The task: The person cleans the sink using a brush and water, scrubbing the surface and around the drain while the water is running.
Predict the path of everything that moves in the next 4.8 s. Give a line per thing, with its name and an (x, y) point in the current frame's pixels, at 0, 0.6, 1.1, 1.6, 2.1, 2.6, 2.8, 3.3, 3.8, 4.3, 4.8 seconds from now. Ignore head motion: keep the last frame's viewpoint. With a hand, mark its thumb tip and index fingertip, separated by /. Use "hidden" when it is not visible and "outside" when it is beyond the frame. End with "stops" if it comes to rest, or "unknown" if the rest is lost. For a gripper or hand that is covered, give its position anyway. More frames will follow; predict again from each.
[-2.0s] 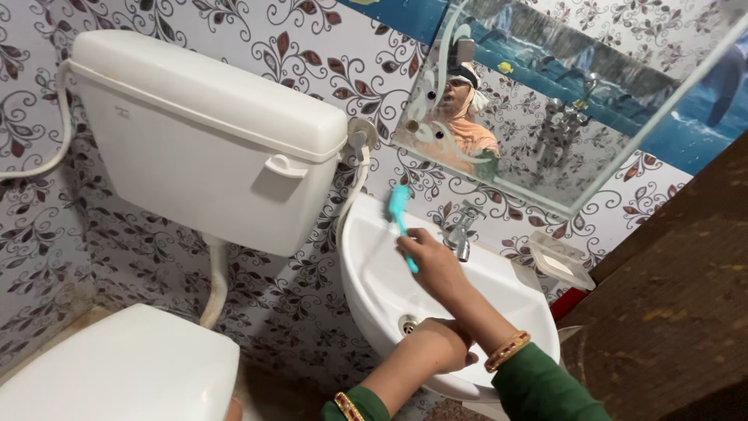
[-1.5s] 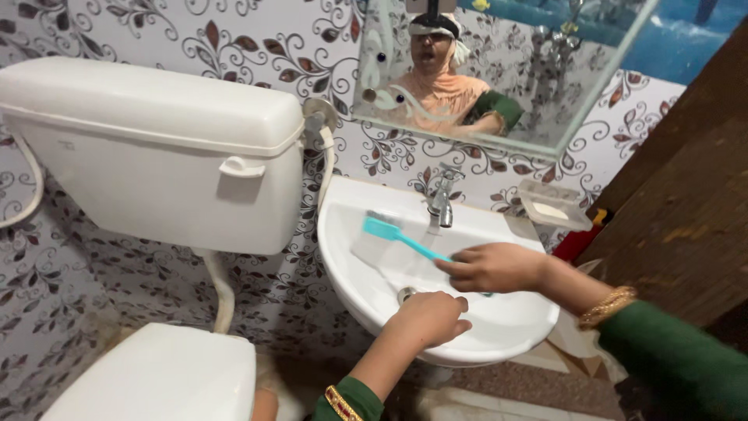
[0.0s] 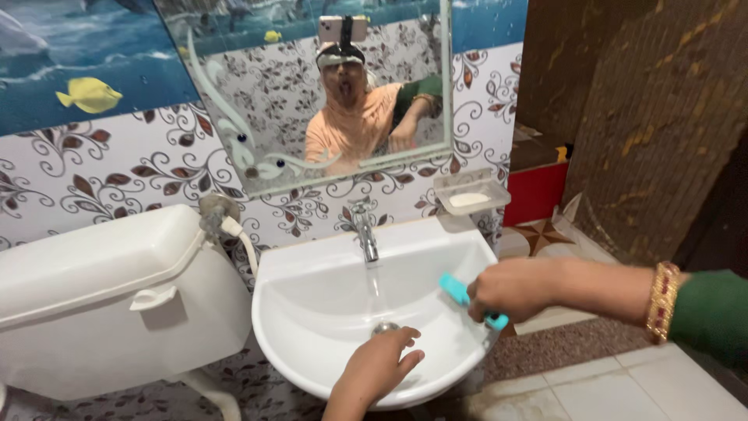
turquoise scrub brush: (473, 303) (458, 345) (361, 359) (330, 301) (333, 322) (386, 355) (403, 344) (422, 345) (486, 285) (495, 308) (502, 347)
left hand: (420, 354)/(416, 336) (397, 336)/(397, 321) (309, 307)/(307, 290) (289, 307)/(281, 285) (295, 305)/(296, 286) (297, 296)/(307, 292) (305, 299)/(311, 296) (321, 305)/(318, 301) (337, 310)/(328, 303) stops
right hand: (502, 324)/(489, 326) (470, 355)/(467, 352) (370, 368)/(367, 363) (326, 284)/(323, 294) (332, 332)/(329, 324) (404, 370)/(384, 355) (409, 364)/(398, 350) (451, 361)/(430, 348) (504, 337)/(486, 322) (528, 356)/(503, 337) (529, 392)/(511, 363)

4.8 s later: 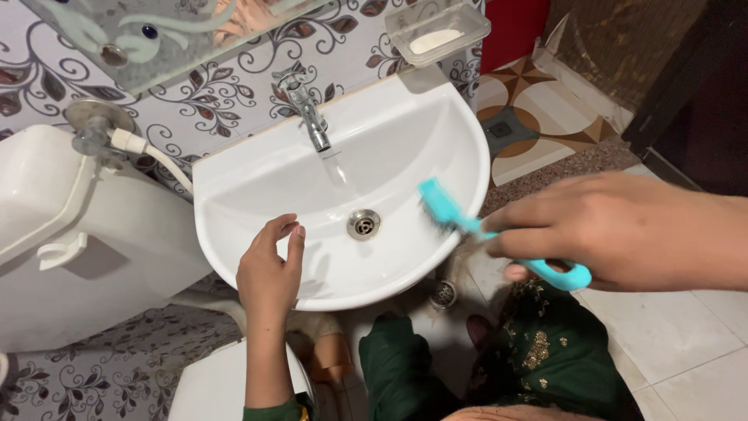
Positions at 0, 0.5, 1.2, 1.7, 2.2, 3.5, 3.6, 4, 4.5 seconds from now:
turquoise scrub brush: (491, 236) (492, 274) (264, 211) (328, 255) (367, 237) (395, 219) (377, 210) (426, 212) (427, 161)
left hand: (300, 227)/(290, 219) (276, 229)/(265, 207) (213, 315)/(163, 250) (221, 296)/(209, 230) (301, 217)/(300, 207) (361, 230)/(354, 213) (361, 229)/(353, 214) (361, 227)/(351, 207) (363, 226)/(353, 207)
right hand: (524, 284)/(502, 252) (511, 324)/(477, 282) (262, 193)/(264, 198) (323, 267)/(327, 263) (366, 227)/(361, 226) (413, 239)/(397, 222) (396, 231)/(380, 215) (457, 233)/(436, 226) (457, 186)/(424, 177)

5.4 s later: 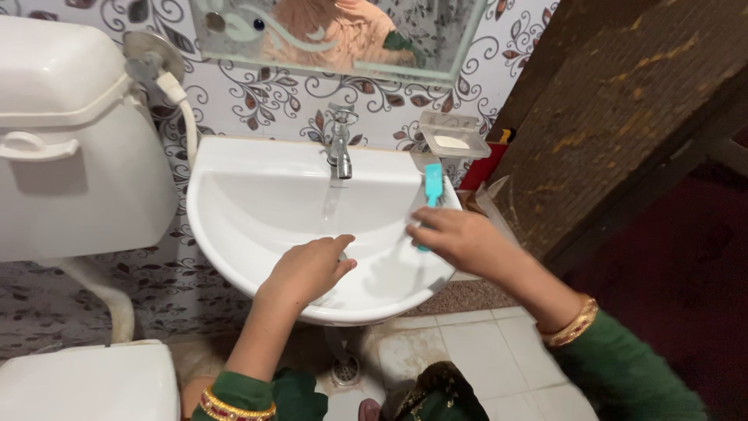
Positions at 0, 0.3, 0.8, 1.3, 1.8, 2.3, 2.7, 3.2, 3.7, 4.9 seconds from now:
turquoise scrub brush: (430, 207) (376, 188) (376, 190) (373, 232) (236, 169) (304, 220) (334, 226) (320, 243) (343, 235) (367, 246)
left hand: (352, 263)/(348, 239) (351, 264)/(349, 240) (352, 263)/(348, 240) (358, 272)/(338, 281) (364, 269)/(349, 269) (370, 276)/(355, 279) (253, 207)/(273, 214) (258, 214)/(267, 218) (256, 218)/(265, 218) (277, 222)/(280, 222)
right hand: (420, 243)/(409, 228) (388, 236)/(381, 221) (400, 240)/(387, 234) (411, 282)/(407, 267) (273, 203)/(261, 191) (313, 213)/(315, 208) (351, 184)/(337, 187) (314, 251)/(307, 240) (356, 206)/(328, 210) (322, 265)/(304, 262)

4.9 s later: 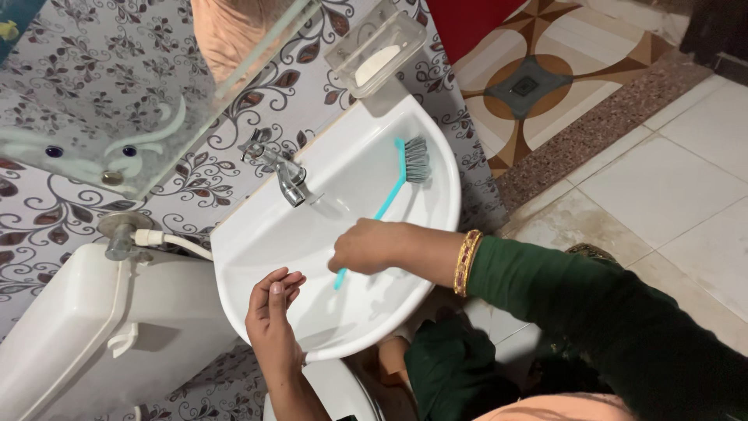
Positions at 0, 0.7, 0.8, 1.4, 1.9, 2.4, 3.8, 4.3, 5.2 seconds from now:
turquoise scrub brush: (380, 215) (405, 229) (408, 231) (367, 291) (364, 284) (378, 268) (267, 330) (304, 338) (318, 284)
left hand: (275, 282)/(285, 272) (276, 276)/(286, 266) (280, 275)/(289, 264) (281, 276)/(290, 264) (331, 294)/(326, 266) (389, 268)/(378, 248) (273, 356)/(276, 339) (313, 357)/(316, 333) (331, 300)/(335, 279)
right hand: (351, 265)/(339, 271) (388, 317)/(390, 291) (399, 314)/(401, 288) (350, 307)/(346, 308) (363, 278)/(350, 283) (361, 276)/(332, 248) (372, 300)/(359, 292) stops

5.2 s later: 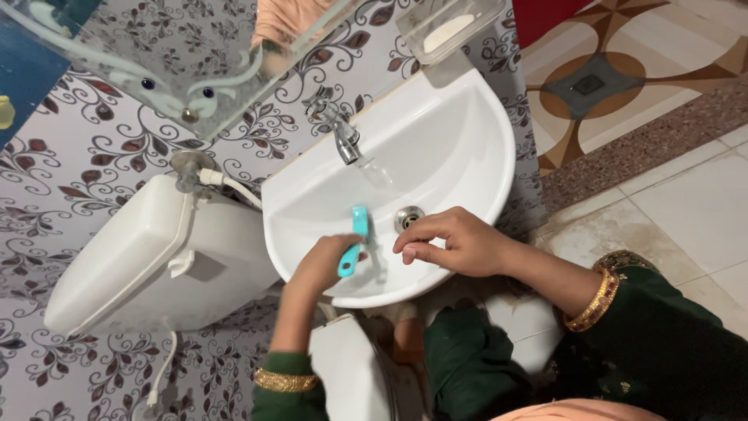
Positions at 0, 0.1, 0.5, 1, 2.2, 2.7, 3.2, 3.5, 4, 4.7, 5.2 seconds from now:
turquoise scrub brush: (355, 242) (362, 238) (364, 262) (376, 240) (392, 193) (399, 210) (415, 230) (418, 178) (417, 132) (381, 130) (331, 249)
left hand: (365, 258)/(372, 240) (368, 251)/(373, 232) (375, 274)/(377, 263) (375, 254)/(384, 236) (377, 237)/(372, 219) (376, 235)/(369, 217) (377, 235)/(370, 215) (374, 236)/(368, 215) (374, 234)/(368, 213) (377, 228)/(370, 207) (371, 248)/(362, 206)
right hand: (407, 255)/(397, 251) (408, 252)/(399, 248) (409, 253)/(398, 250) (398, 276)/(375, 254) (403, 174)/(391, 176) (422, 207)/(400, 206) (448, 252)/(419, 246) (454, 227)/(426, 223) (453, 165)/(428, 165) (399, 161)/(381, 162) (360, 269)/(336, 273)

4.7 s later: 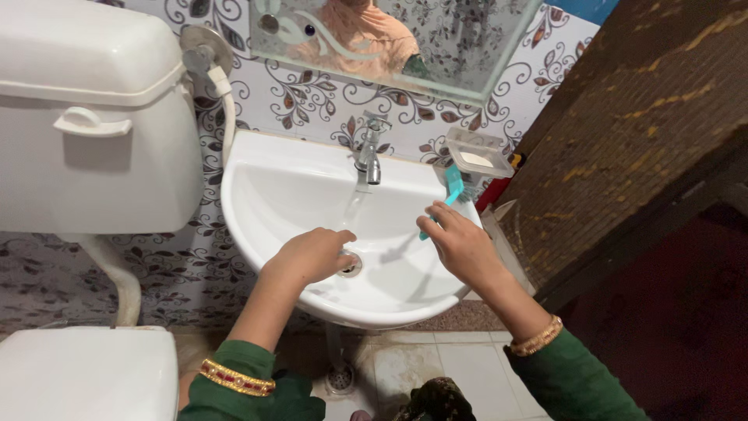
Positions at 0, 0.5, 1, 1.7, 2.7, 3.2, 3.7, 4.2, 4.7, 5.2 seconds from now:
turquoise scrub brush: (445, 203) (356, 251) (366, 252) (372, 248) (304, 143) (339, 167) (333, 178) (323, 172) (330, 176) (332, 182)
left hand: (352, 262)/(350, 240) (347, 276)/(367, 235) (322, 263)/(358, 246) (318, 280)/(336, 224) (300, 164)/(293, 146) (320, 181)/(325, 160) (325, 190)/(324, 171) (298, 188)/(313, 162) (305, 191)/(327, 171) (302, 207)/(330, 189)
right hand: (431, 232)/(422, 222) (362, 289)/(347, 275) (354, 278)/(344, 253) (378, 302)/(375, 278) (360, 294)/(356, 273) (353, 294)/(345, 269) stops

